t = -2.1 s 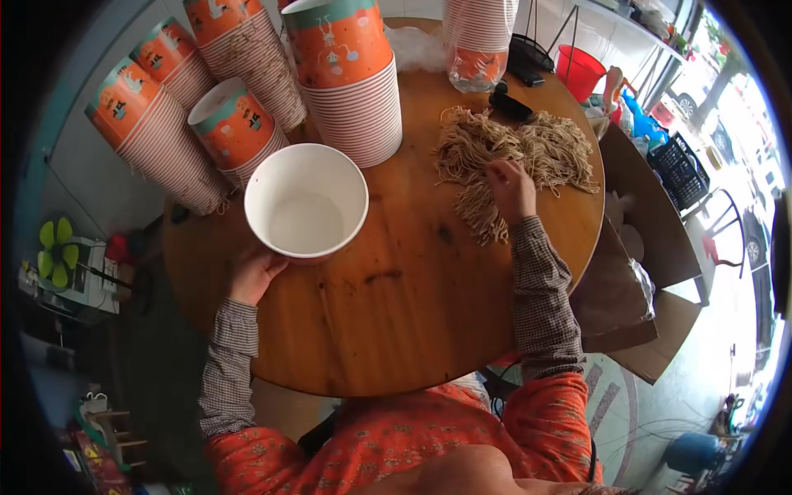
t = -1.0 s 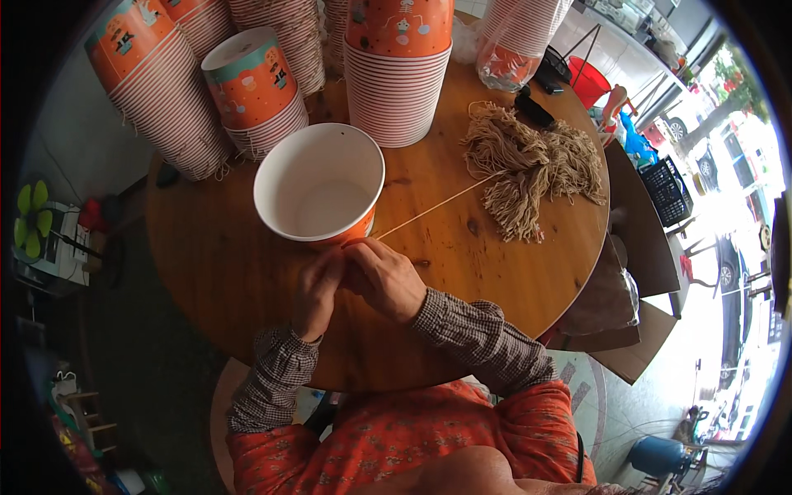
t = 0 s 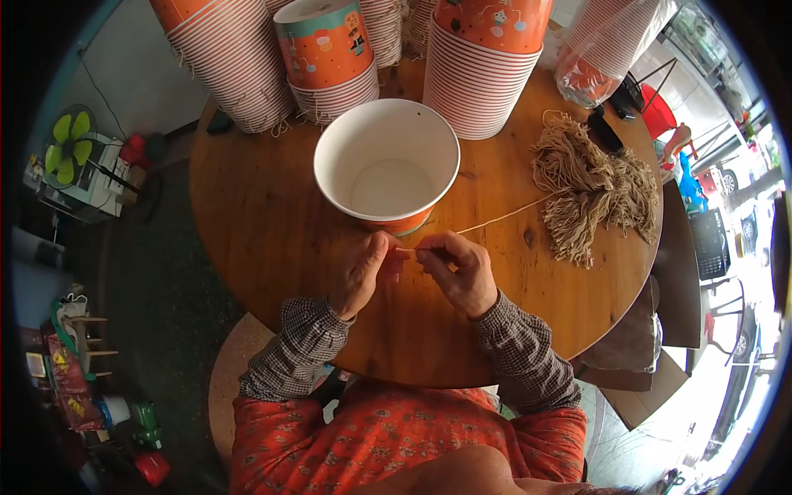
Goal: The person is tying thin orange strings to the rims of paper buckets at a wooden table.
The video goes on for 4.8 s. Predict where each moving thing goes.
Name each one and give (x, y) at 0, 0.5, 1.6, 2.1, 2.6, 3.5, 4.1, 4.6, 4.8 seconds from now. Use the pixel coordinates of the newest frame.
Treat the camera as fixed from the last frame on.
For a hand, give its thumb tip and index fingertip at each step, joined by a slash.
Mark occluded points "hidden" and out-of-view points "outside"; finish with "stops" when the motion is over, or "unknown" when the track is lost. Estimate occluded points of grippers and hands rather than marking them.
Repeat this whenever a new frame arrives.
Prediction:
left hand: (387, 237)/(401, 254) (385, 250)/(384, 260) (383, 241)/(390, 260) (397, 249)/(398, 250) (400, 256)/(402, 252) (400, 250)/(400, 261) (402, 252)/(399, 251) (361, 254)/(353, 237) (315, 207)/(319, 186)

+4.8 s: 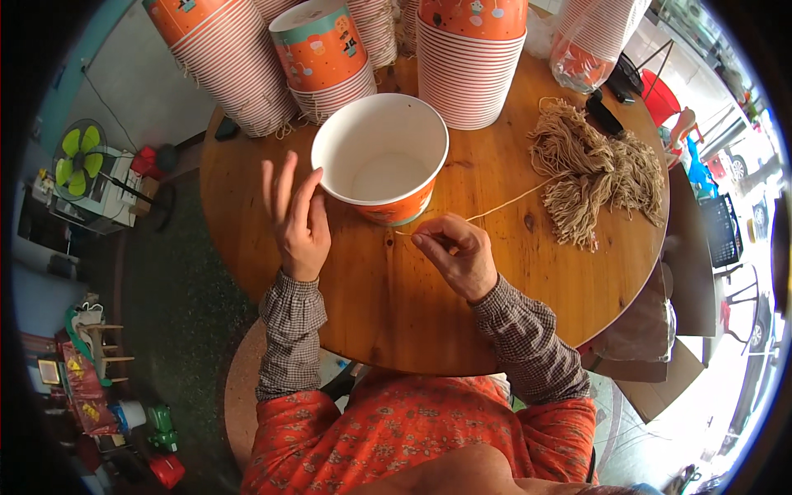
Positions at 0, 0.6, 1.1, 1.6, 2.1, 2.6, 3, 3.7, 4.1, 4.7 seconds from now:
orange paper bucket with white inside: (381, 156) (388, 166) (399, 165) (390, 169) (374, 174) (360, 194) (361, 186) (436, 173) stops
thin orange-tan string: (510, 202) (531, 198) (534, 197) (533, 197) (525, 201) (519, 200) (523, 193) (503, 214) (510, 256) (514, 259)
left hand: (316, 197)/(319, 176) (398, 216)/(393, 209) (417, 223)/(417, 213) (436, 201)/(445, 184) (439, 205)/(438, 205) (423, 212)/(424, 206) (412, 207)/(412, 198) (487, 206)/(486, 212) (483, 194)/(484, 197) (488, 190)/(489, 194)
right hand: (418, 239)/(421, 234) (440, 221)/(442, 215) (444, 213)/(447, 209) (447, 208)/(453, 201) (444, 214)/(445, 208) (434, 216)/(434, 209) (427, 233)/(427, 224) (511, 170)/(512, 154) (496, 213)/(496, 200) (518, 206)/(522, 191)

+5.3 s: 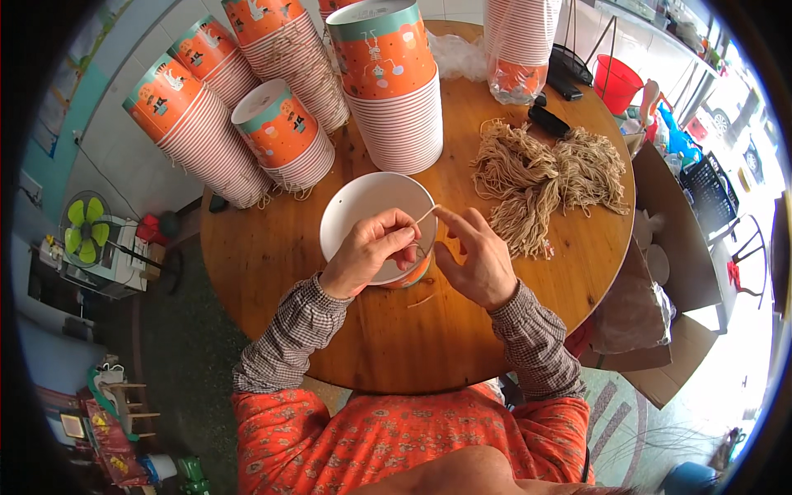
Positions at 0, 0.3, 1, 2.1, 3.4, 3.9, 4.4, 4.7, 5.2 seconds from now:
orange paper bucket with white inside: (377, 228) (380, 227) (379, 222) (386, 217) (377, 213) stops
thin orange-tan string: (427, 256) (438, 265) (436, 271) (430, 223) (437, 278) (436, 279) (436, 270) stops
left hand: (412, 231)/(416, 239) (415, 234)/(420, 242) (417, 233)/(419, 233) (414, 224)/(414, 224) (415, 227)/(417, 226) (418, 228)/(416, 222) (408, 226)/(407, 225) (412, 226)/(409, 223) (419, 228)/(413, 224)
right hand: (442, 248)/(439, 219) (438, 249)/(430, 234) (426, 247)/(421, 239) (420, 245)/(430, 235) (426, 240)/(428, 228) (430, 229)/(434, 220) (433, 239)/(434, 227) (423, 232)/(427, 224) (438, 233)/(437, 224)

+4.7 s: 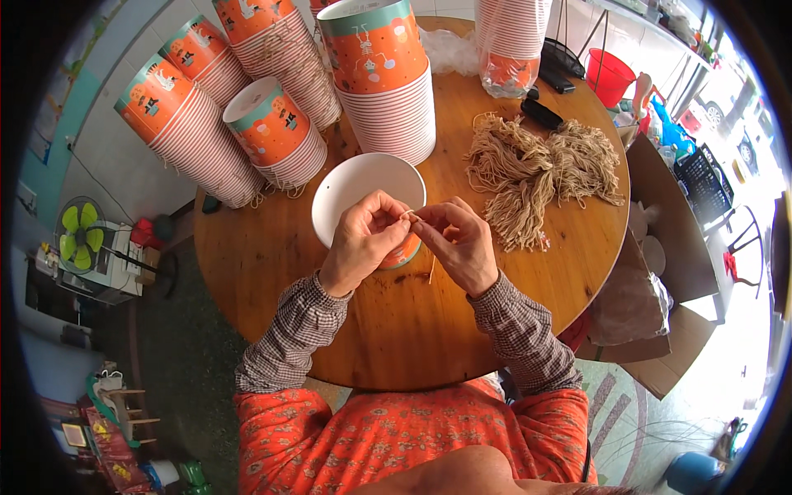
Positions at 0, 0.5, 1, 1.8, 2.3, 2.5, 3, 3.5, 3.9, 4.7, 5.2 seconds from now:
left hand: (407, 220)/(403, 216) (414, 221)/(408, 218) (419, 231)/(413, 234) (418, 224)/(429, 228) (414, 221)/(422, 225) (418, 226)/(421, 226) (416, 224)/(416, 223) (414, 231)/(417, 223) (412, 231)/(410, 229) (414, 223)/(421, 227) (417, 225)/(417, 228)
right hand: (418, 225)/(421, 218) (433, 226)/(432, 216) (452, 217)/(453, 207) (436, 231)/(433, 220) (429, 229)/(428, 222) (430, 228)/(431, 222) (428, 239)/(433, 232) (430, 235)/(435, 230) (428, 233)/(430, 224) (435, 227)/(435, 219) (450, 215)/(450, 218)

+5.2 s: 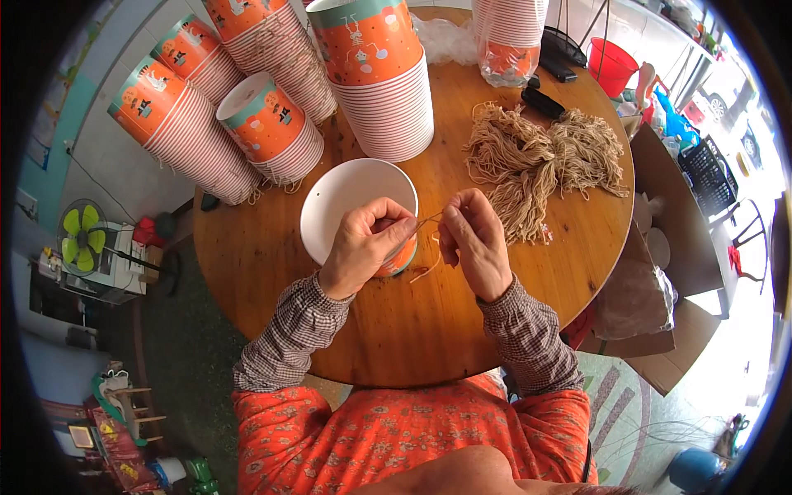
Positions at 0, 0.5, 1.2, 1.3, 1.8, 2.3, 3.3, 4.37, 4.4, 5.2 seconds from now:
orange paper bucket with white inside: (359, 215) (359, 214) (365, 226) (375, 229) (403, 227) (303, 221) stops
thin orange-tan string: (437, 259) (434, 263) (461, 226) (469, 247) (458, 263) (406, 218) (393, 217) (371, 229) (370, 229) (375, 234)
left hand: (412, 220)/(413, 223) (423, 229)/(423, 224) (409, 255)/(409, 251) (417, 274)/(419, 268) (389, 291)/(391, 287) (339, 268)/(344, 252) (407, 241)/(413, 244) (389, 231)/(403, 249) (386, 229)/(402, 250) (394, 236)/(404, 255)
right hand: (447, 209)/(446, 212) (439, 218)/(440, 213) (538, 179)/(541, 166) (533, 201)/(534, 186) (518, 209)/(514, 194) (484, 206)/(476, 204) (439, 209)/(436, 205) (418, 236)/(420, 237) stops

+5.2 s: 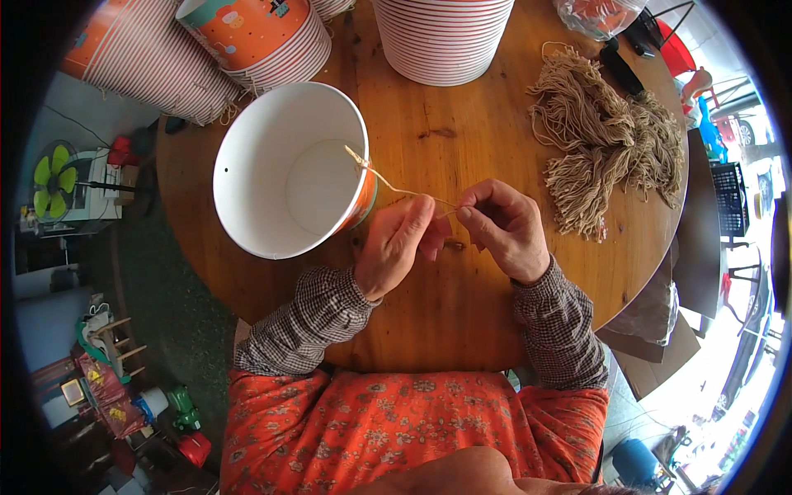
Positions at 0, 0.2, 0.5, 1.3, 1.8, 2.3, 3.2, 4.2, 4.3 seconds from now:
orange paper bucket with white inside: (293, 171) (293, 171) (293, 171) (293, 171) (305, 153) (343, 115) (367, 121) (424, 131) (425, 132)
thin orange-tan string: (402, 192) (395, 191) (390, 186) (433, 170) (488, 135) (497, 150) (474, 154) (499, 161) (482, 184)
left hand: (433, 202)/(439, 228) (438, 210)/(434, 225) (442, 214)/(435, 212) (343, 256)/(299, 211) (295, 216)/(291, 206) (233, 155)/(243, 127) (409, 191)/(417, 154) (417, 208)/(432, 191) (420, 212)/(436, 195)
right hand: (462, 213)/(463, 212) (456, 216)/(459, 215) (455, 218)/(459, 213) (517, 161)/(512, 167) (647, 163)/(642, 158) (646, 160)/(640, 155) (512, 190)/(508, 188) (491, 196)/(478, 194) (486, 195)/(476, 190)

